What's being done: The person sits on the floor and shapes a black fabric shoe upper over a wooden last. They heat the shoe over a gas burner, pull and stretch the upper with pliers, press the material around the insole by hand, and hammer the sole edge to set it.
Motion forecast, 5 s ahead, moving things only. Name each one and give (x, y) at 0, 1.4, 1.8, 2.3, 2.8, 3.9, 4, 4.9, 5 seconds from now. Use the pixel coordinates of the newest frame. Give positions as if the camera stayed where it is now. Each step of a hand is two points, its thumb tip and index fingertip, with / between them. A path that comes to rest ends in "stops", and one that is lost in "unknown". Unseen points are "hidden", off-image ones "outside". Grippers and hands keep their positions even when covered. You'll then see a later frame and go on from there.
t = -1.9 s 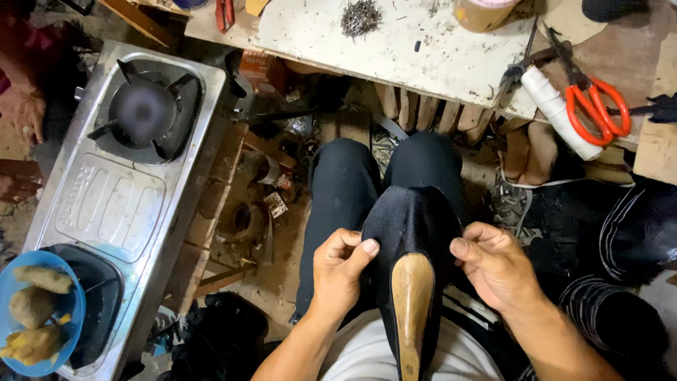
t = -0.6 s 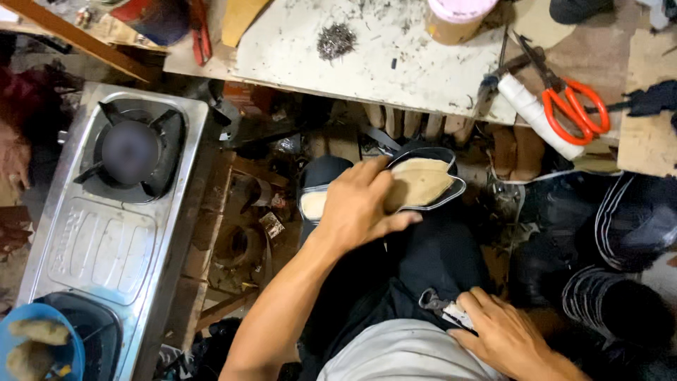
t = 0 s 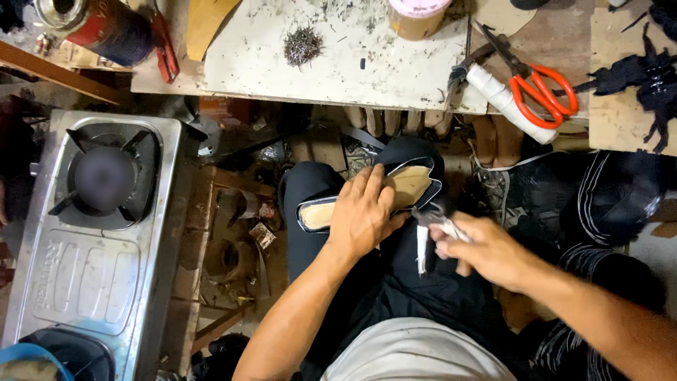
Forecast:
black shoe upper on wooden last: (379, 197) (375, 197) (373, 201) (359, 200) (372, 201) (364, 195) stops
pliers with white-wrapped handles: (435, 225) (436, 192) (447, 198) (468, 211) (376, 259) (366, 245) (365, 247) (376, 275) (370, 278)
left hand: (403, 216)/(388, 182) (403, 219)/(391, 193) (404, 220)/(391, 194) (421, 184)/(407, 161) (336, 245)/(323, 222) (330, 252)/(325, 224) (332, 247)/(329, 220) (334, 262)/(322, 213) (336, 265)/(326, 217)
right hand: (442, 247)/(431, 232) (433, 203)/(435, 205) (427, 203)/(428, 202) (462, 220)/(449, 208) (379, 270)/(369, 259) (375, 258)/(375, 244) (376, 260)/(379, 249) (375, 281)/(370, 282) (371, 285)/(361, 285)

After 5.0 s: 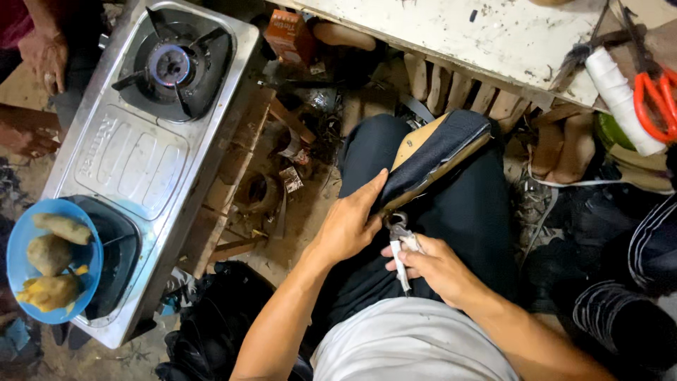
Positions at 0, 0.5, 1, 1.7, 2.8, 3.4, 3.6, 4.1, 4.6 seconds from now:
black shoe upper on wooden last: (432, 159) (428, 166) (421, 162) (415, 165) (161, 66) (376, 194) (439, 198) (483, 217) (458, 210)
pliers with white-wrapped handles: (402, 243) (406, 232) (412, 237) outside (204, 64) (436, 176) (499, 212) (524, 212) (486, 192)
left hand: (376, 219)/(383, 168) (372, 221)/(382, 172) (361, 211)/(374, 163) (371, 207)/(370, 173) (339, 215)/(322, 189) (317, 187)/(315, 127) (429, 177)/(420, 144) (497, 205)/(501, 161) (467, 184)/(481, 146)
right hand: (402, 250)/(390, 248) (404, 239)/(408, 243) (434, 243)/(418, 218) outside (222, 80)/(180, 36) (432, 184)/(415, 174) (486, 222)/(479, 211) (529, 229)/(515, 199) (514, 214)/(498, 170)

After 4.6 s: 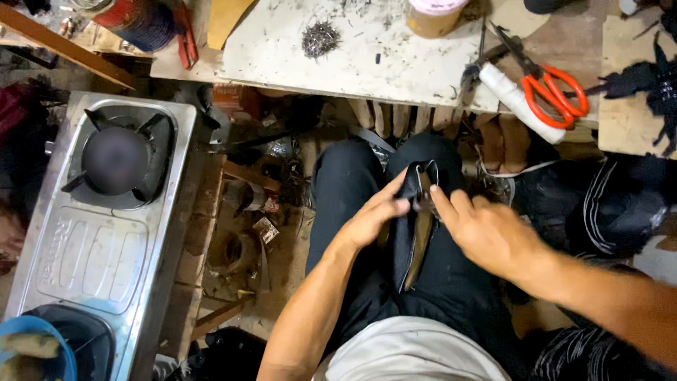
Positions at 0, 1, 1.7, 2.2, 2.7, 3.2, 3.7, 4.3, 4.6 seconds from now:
black shoe upper on wooden last: (414, 228) (421, 225) (424, 226) (423, 227) (425, 228) (426, 230) (432, 239) (414, 236) (402, 241)
pliers with white-wrapped handles: (432, 205) (445, 200) (460, 200) (457, 201) (456, 205) (455, 210) (468, 215) (428, 225) (408, 229)
left hand: (413, 202)/(418, 164) (421, 190)/(425, 164) (428, 189)/(430, 167) (427, 186)/(433, 169) (432, 183)/(441, 170) (435, 188)/(441, 173) (440, 196)/(440, 178) (412, 199)/(423, 184) (384, 209)/(399, 195)
right hand: (461, 220)/(436, 183) (470, 220)/(446, 178) (473, 213)/(449, 175) (478, 215)/(454, 172) (472, 218)/(459, 178) (467, 228)/(463, 183) (479, 237)/(463, 193) (444, 239)/(445, 200) (427, 252)/(424, 209)

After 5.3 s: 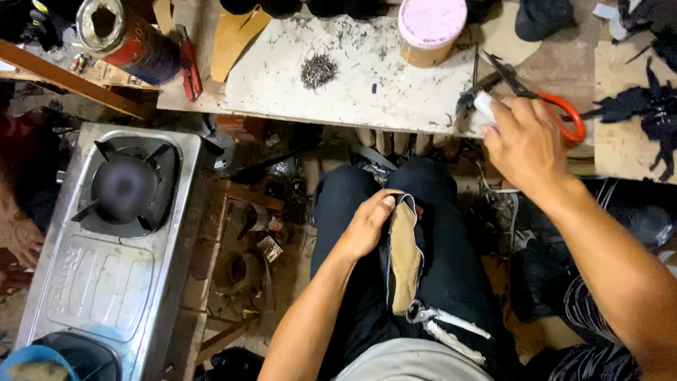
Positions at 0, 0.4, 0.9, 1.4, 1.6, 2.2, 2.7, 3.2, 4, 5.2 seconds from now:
black shoe upper on wooden last: (403, 254) (401, 245) (404, 246) (402, 247) (402, 249) (402, 248) (403, 245) (402, 247) (400, 249) (343, 233)
hammer with white-wrapped handle: (495, 112) (510, 107) (448, 215) (503, 257) (434, 213) (437, 216) (467, 262) (438, 226) (440, 201) (496, 116)
left hand: (393, 195)/(412, 198) (378, 176)/(414, 193) (377, 175)/(417, 186) (370, 171)/(417, 181) (368, 169)/(416, 179) (363, 166)/(418, 176) (354, 168)/(414, 172) (362, 168)/(417, 174) (359, 171)/(406, 170) (341, 224)/(326, 190)
right hand: (478, 130)/(487, 100) (493, 123)/(505, 100) (435, 235)/(435, 215) (436, 243)/(441, 227) (424, 235)/(423, 220) (430, 238)/(429, 218) (426, 252)/(428, 227) (432, 245)/(431, 220) (436, 218)/(445, 203) (426, 326)/(421, 302)

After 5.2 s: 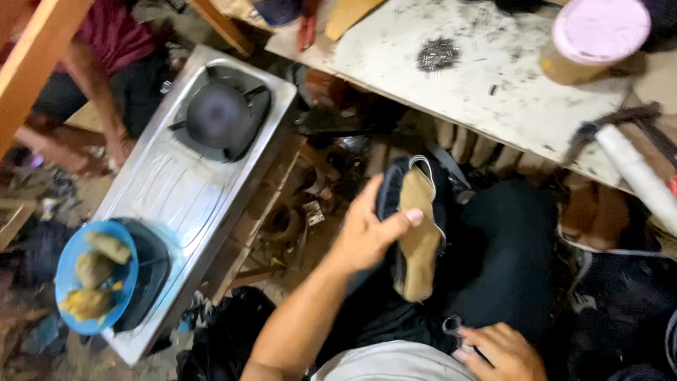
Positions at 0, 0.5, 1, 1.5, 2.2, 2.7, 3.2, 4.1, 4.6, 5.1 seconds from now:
black shoe upper on wooden last: (413, 228) (135, 136) (237, 129) (455, 281) (492, 307) (483, 297) (453, 247) (467, 272) (468, 279) (455, 274)
pliers with white-wrapped handles: (465, 343) (460, 339) (482, 343) (551, 333) (562, 344) (530, 323) (483, 267) (493, 298) (509, 319) (481, 306)
left hand: (415, 218)/(408, 180) (202, 114)/(201, 100) (262, 139)/(254, 96) (468, 274)/(468, 225) (495, 323)/(505, 271) (489, 312)/(494, 262) (442, 235)/(455, 198) (453, 274)/(469, 230) (448, 279)/(471, 236) (439, 266)/(457, 233)
right hand: (452, 346)/(455, 321) (442, 348)/(452, 315) (492, 325)/(482, 317) (523, 346)/(543, 304) (547, 358)/(542, 351) (513, 334)/(521, 292) (496, 270)/(489, 226) (496, 303)/(494, 253) (520, 331)/(497, 262) (481, 297)/(478, 253)

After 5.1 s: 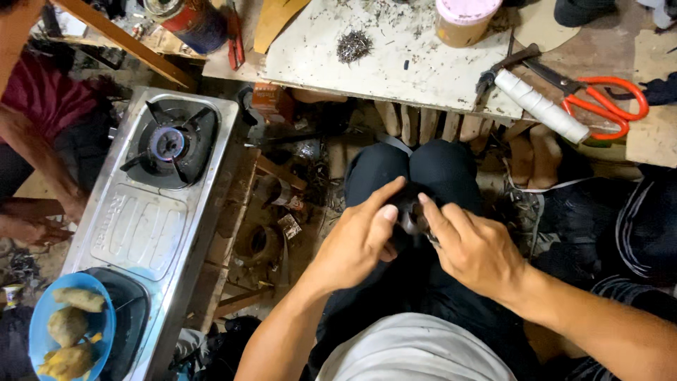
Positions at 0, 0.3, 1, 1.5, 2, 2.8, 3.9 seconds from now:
black shoe upper on wooden last: (406, 217) (414, 224) (408, 226) (408, 229) (410, 229) (405, 231) (385, 224)
pliers with white-wrapped handles: (427, 231) (428, 240) (419, 259) (422, 281) (425, 294) (423, 306) (411, 291)
left hand: (389, 213)/(400, 183) (395, 216)/(401, 181) (388, 232)/(391, 201) (393, 260)/(395, 225) (398, 271)/(397, 233) (387, 271)/(387, 247) (347, 234)/(353, 225)
right hand: (437, 236)/(422, 195) (445, 251)/(430, 207) (429, 279)/(420, 233) (428, 303)/(421, 259) (428, 310)/(421, 275) (423, 317)/(414, 321) (414, 306)/(424, 297)

